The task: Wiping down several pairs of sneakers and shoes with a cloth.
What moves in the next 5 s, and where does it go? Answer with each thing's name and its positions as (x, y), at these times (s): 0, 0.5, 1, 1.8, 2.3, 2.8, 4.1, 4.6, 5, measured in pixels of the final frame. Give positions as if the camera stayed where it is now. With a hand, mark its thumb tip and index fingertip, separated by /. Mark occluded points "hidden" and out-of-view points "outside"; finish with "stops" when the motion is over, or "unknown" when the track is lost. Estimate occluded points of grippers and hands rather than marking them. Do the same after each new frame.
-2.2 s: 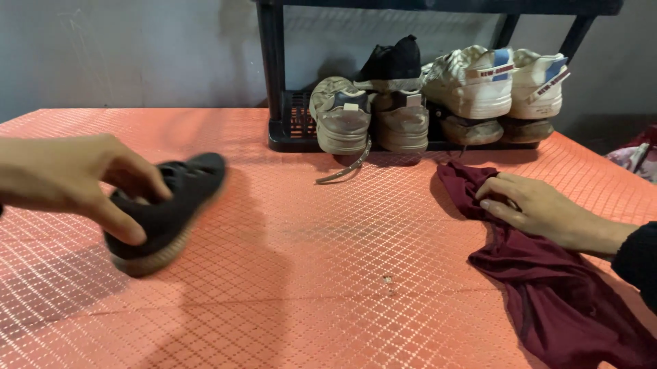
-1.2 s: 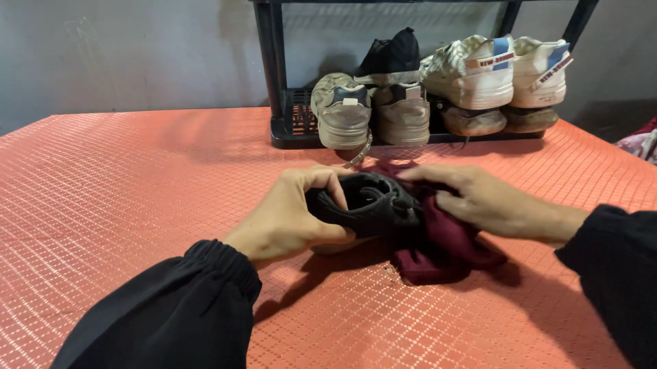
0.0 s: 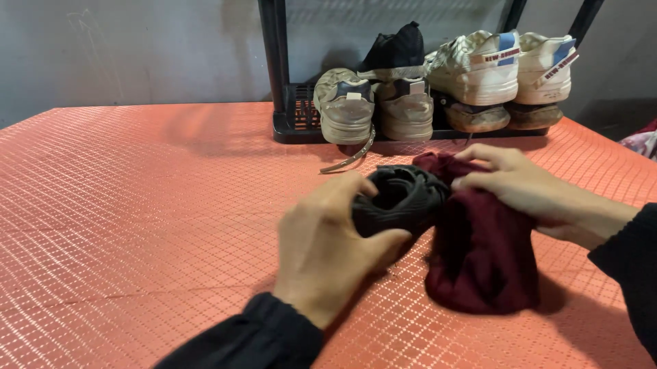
black velcro sneaker: (400, 203) (401, 192) (404, 211) (406, 198) (408, 191) (386, 49) (348, 57) (361, 55) (361, 55)
maroon cloth: (480, 241) (499, 251) (517, 223) (531, 217) (519, 201) stops
left hand: (400, 237)/(372, 202) (435, 242)/(439, 211) (343, 187)/(330, 178) (344, 204)/(338, 196) (333, 190)/(332, 180) (327, 180)/(324, 183) (330, 189)/(321, 184) (329, 195)/(323, 187) (333, 197)/(326, 192)
right hand: (458, 182)/(444, 169) (465, 198)/(431, 158) (468, 199)/(466, 156) (500, 185)/(493, 159) (492, 178)/(474, 169) (437, 55)/(438, 53) (382, 93)/(351, 64) (454, 102)/(442, 82) (515, 74)/(501, 39)

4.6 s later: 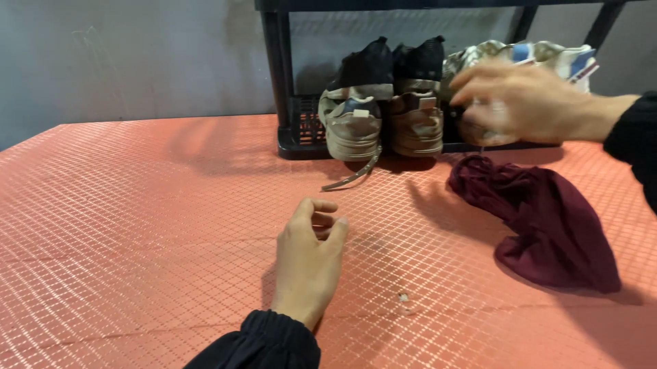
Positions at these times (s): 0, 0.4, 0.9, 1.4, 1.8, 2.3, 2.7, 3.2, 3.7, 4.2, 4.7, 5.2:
maroon cloth: (544, 220) (544, 220) (544, 220) (544, 220) (544, 220) (578, 190) (552, 197) (518, 208) (510, 233) (526, 150) (541, 185) (510, 234)
white sneaker with blue heel tab: (488, 56) (494, 81) (502, 101) (453, 201) (463, 201) (451, 209) (448, 220) (433, 221) (424, 217) (449, 229) (445, 224) (421, 226)
left hand: (342, 219)/(334, 209) (345, 220)/(338, 214) (344, 222)/(339, 217) (462, 280)/(403, 193) (479, 281)/(417, 175) (420, 256)/(387, 176) (401, 257)/(382, 180) (398, 248)/(381, 181) (416, 255)/(362, 165) (419, 254)/(396, 201) (418, 243)/(391, 201) (432, 250)/(392, 192)
right hand: (472, 115)/(459, 95) (536, 84)/(520, 47) (532, 101)/(538, 65) (458, 218)/(438, 176) (541, 186)/(540, 185) (581, 158)/(577, 155) unknown

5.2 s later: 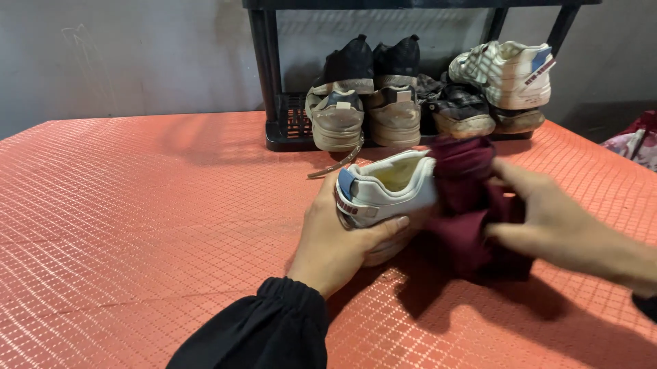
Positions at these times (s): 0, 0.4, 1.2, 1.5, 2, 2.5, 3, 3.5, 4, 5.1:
maroon cloth: (472, 210) (420, 261) (485, 209) (458, 157) (458, 231) (541, 200) (546, 209) stops
white sneaker with blue heel tab: (390, 200) (363, 215) (405, 234) (394, 212) (387, 195) (391, 195) (350, 198) (265, 196) (183, 175) (147, 153)
white sneaker with blue heel tab: (505, 74) (505, 74) (505, 74) (505, 74) (505, 74) (505, 74) (505, 74) (505, 74) (505, 74) (530, 81)
left hand: (402, 223)/(367, 173) (360, 268)/(333, 185) (423, 293)/(389, 235) (389, 243)/(386, 216) (338, 217)/(314, 189) (337, 217)/(313, 187) (362, 221)/(340, 184) (338, 242)/(312, 151) (211, 218)/(144, 152) (198, 180)/(180, 164)
right hand: (490, 229)/(464, 178) (442, 273)/(418, 239) (473, 297)/(415, 184) (478, 230)/(440, 172) (463, 197)/(466, 186) (520, 163)/(520, 148) (436, 218)/(416, 179) (457, 180)/(443, 172) (569, 80)/(577, 37) (545, 54)/(561, 52)

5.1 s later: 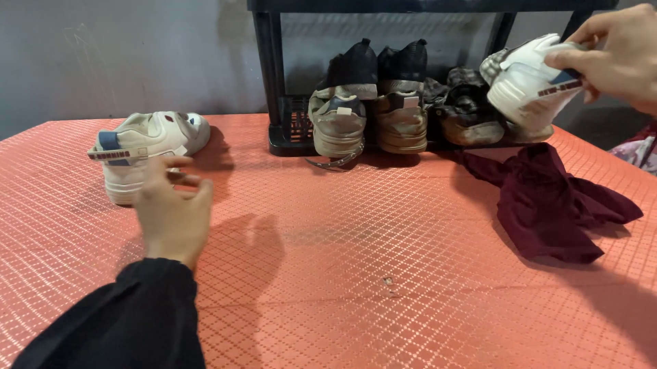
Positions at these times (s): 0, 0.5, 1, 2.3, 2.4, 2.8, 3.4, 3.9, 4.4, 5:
maroon cloth: (549, 202) (549, 202) (549, 202) (542, 217) (560, 215) (464, 201) (465, 211) (465, 225) (498, 129) (501, 177)
white sneaker with blue heel tab: (534, 82) (449, 195) (439, 216) (423, 209) (423, 210) (409, 209) (400, 214) (400, 211) (427, 211) (423, 217)
left hand: (205, 181)/(188, 165) (425, 237)/(399, 209) (386, 215)/(386, 209) (432, 238)/(381, 192) (428, 239)/(379, 182) (441, 237)/(394, 180) (415, 238)/(391, 190) (427, 243)/(393, 184) (426, 247)/(396, 191) (428, 244)/(393, 200)
right hand: (550, 55)/(565, 53) (441, 171)/(454, 185) (473, 212)/(449, 201) (539, 190)/(529, 172) (550, 190)/(537, 173) (481, 184)/(464, 152) (456, 145)/(441, 155) (445, 190)/(424, 171) (497, 111)/(481, 121) (508, 179)/(503, 171)

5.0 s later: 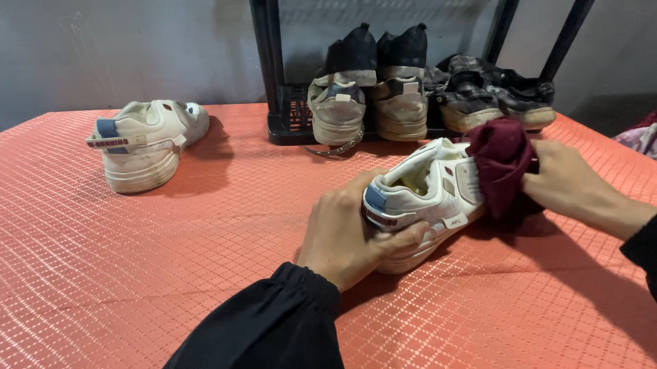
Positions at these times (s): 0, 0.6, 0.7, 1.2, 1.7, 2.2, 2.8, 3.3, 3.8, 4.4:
maroon cloth: (503, 166) (408, 218) (394, 222) (445, 237) (585, 159) (561, 193) (499, 171) (368, 217) (510, 174) (543, 186)
white sneaker with blue heel tab: (426, 203) (374, 196) (360, 199) (380, 200) (452, 212) (447, 215) (412, 182) (428, 161) (413, 176) (368, 166)
left hand: (430, 232)/(394, 188) (373, 248)/(364, 185) (382, 261)/(363, 180) (422, 296)/(382, 220) (524, 230)/(474, 211) (425, 201)/(403, 216) (354, 185)/(333, 190) (322, 188)/(320, 183) (366, 190)/(336, 184) (297, 181)/(266, 176)
right hand: (509, 168)/(505, 161) (424, 272)/(410, 198) (401, 270)/(391, 189) (437, 263)/(415, 198) (570, 118)/(547, 120) (552, 229)/(502, 180) (476, 145)/(491, 127) (387, 268)/(345, 226) (530, 195)/(513, 172) (454, 161)/(453, 136)

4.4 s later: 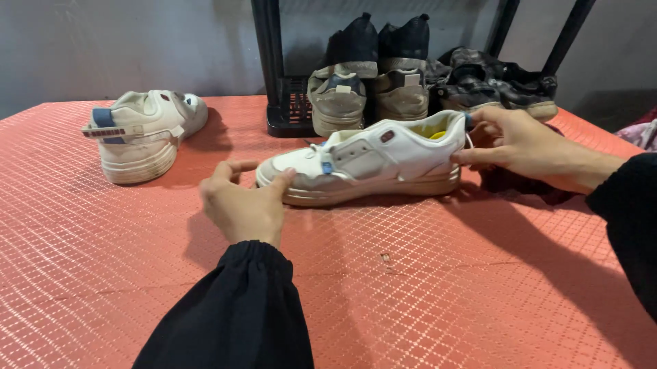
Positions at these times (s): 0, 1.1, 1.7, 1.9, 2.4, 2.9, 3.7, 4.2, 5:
maroon cloth: (524, 179) (524, 179) (524, 179) (524, 179) (524, 179) (524, 179) (524, 179) (524, 179) (533, 124)
white sneaker with blue heel tab: (368, 159) (240, 152) (198, 127) (189, 121) (202, 117) (202, 124) stops
grey camouflage sneaker: (465, 87) (465, 87) (465, 87) (465, 87) (465, 87) (463, 91) (443, 136) (436, 164) (433, 165)
left hand: (295, 174)/(264, 169) (254, 178)/(218, 137) (224, 154)/(175, 108) (212, 146)/(161, 110) (234, 137)/(215, 111) (261, 145)/(256, 130) (327, 170)/(320, 155) (432, 242)/(399, 136) (429, 223)/(407, 167)
right hand: (453, 154)/(452, 130) (478, 155)/(468, 153) (535, 138)/(521, 145) (552, 130)/(540, 132) (524, 134)/(517, 121) (504, 151)/(487, 130) (466, 202)/(458, 155) (444, 213)/(423, 160) (551, 96)/(537, 97)

